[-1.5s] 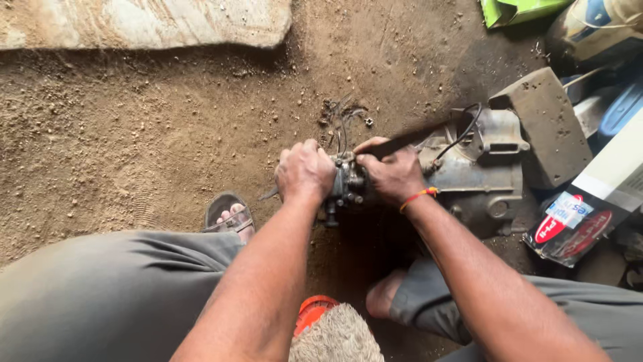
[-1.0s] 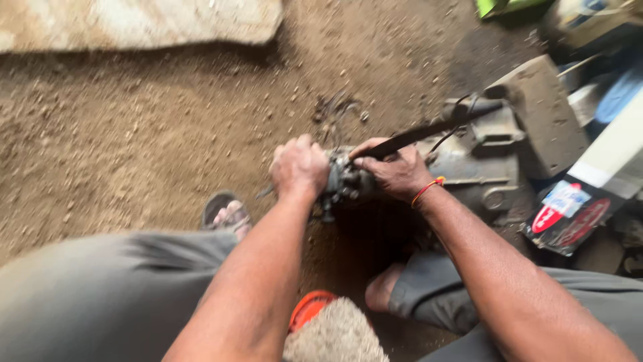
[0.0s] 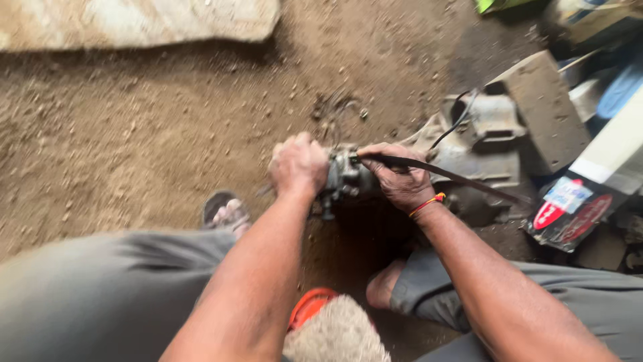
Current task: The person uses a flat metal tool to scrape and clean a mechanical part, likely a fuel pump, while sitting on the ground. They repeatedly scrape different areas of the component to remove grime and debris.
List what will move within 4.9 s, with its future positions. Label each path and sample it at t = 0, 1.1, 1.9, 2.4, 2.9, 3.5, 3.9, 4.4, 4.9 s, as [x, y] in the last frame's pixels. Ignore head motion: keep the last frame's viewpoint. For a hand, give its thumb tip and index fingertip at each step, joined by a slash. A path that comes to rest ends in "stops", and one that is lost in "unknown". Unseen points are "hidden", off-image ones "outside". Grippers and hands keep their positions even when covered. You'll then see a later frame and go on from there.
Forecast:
flat metal hacksaw blade: [442, 173] [447, 163] [406, 120] [334, 143] [386, 165] [382, 123] [344, 212] [427, 130] [371, 143]
right hand: [362, 162]/[360, 156] [369, 160]/[370, 154] [360, 163]/[355, 155] [347, 161]/[351, 159] [359, 160]/[359, 152] [357, 165]/[350, 158] [352, 179]/[342, 164] [360, 164]/[357, 154] [349, 160]/[349, 153]

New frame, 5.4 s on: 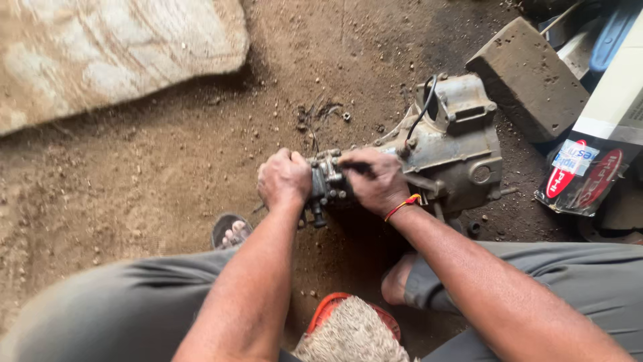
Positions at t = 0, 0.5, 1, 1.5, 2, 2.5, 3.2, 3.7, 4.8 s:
flat metal hacksaw blade: [359, 168] [281, 191] [346, 164] [404, 82] [414, 78] [437, 62] [417, 91] [420, 88] [360, 93]
right hand: [348, 170]/[343, 162] [331, 176]/[328, 172] [346, 168]/[340, 163] [351, 154]/[347, 150] [359, 150]/[354, 147] [376, 124]/[374, 122] [377, 156]/[375, 151] [376, 153]/[375, 147] [362, 148]/[356, 143]

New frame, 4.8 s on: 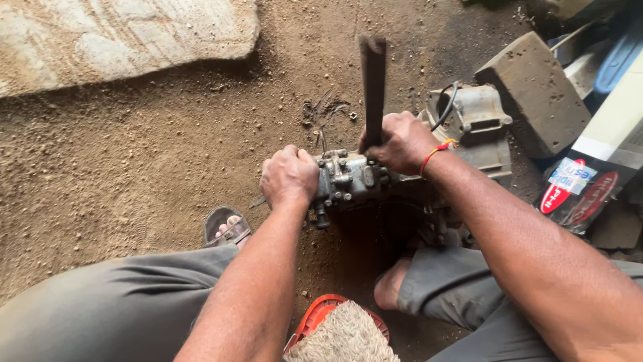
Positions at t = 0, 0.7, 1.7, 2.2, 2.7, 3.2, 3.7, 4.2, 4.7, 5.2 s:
flat metal hacksaw blade: [374, 96] [401, 96] [419, 126] [455, 98] [453, 109] [411, 87] [359, 80] [356, 75] [341, 76] [337, 79]
right hand: [370, 151]/[364, 145] [370, 153]/[365, 144] [378, 153]/[376, 147] [381, 151]/[378, 141] [378, 152]/[377, 142] [366, 153]/[359, 142] [353, 159]/[348, 155] [343, 144]/[348, 139] [340, 149]/[346, 143] [340, 151]/[346, 141]

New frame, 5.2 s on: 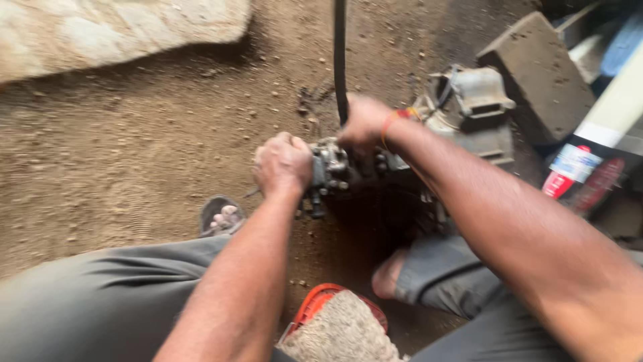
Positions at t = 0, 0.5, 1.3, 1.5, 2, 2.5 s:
flat metal hacksaw blade: [340, 65] [340, 67] [329, 68] [336, 100] [490, 144] [470, 224]
right hand: [341, 140]/[347, 130] [342, 134]/[344, 123] [345, 151]/[348, 141] [354, 166]/[356, 151] [414, 174]/[414, 170] [407, 204]/[403, 177]

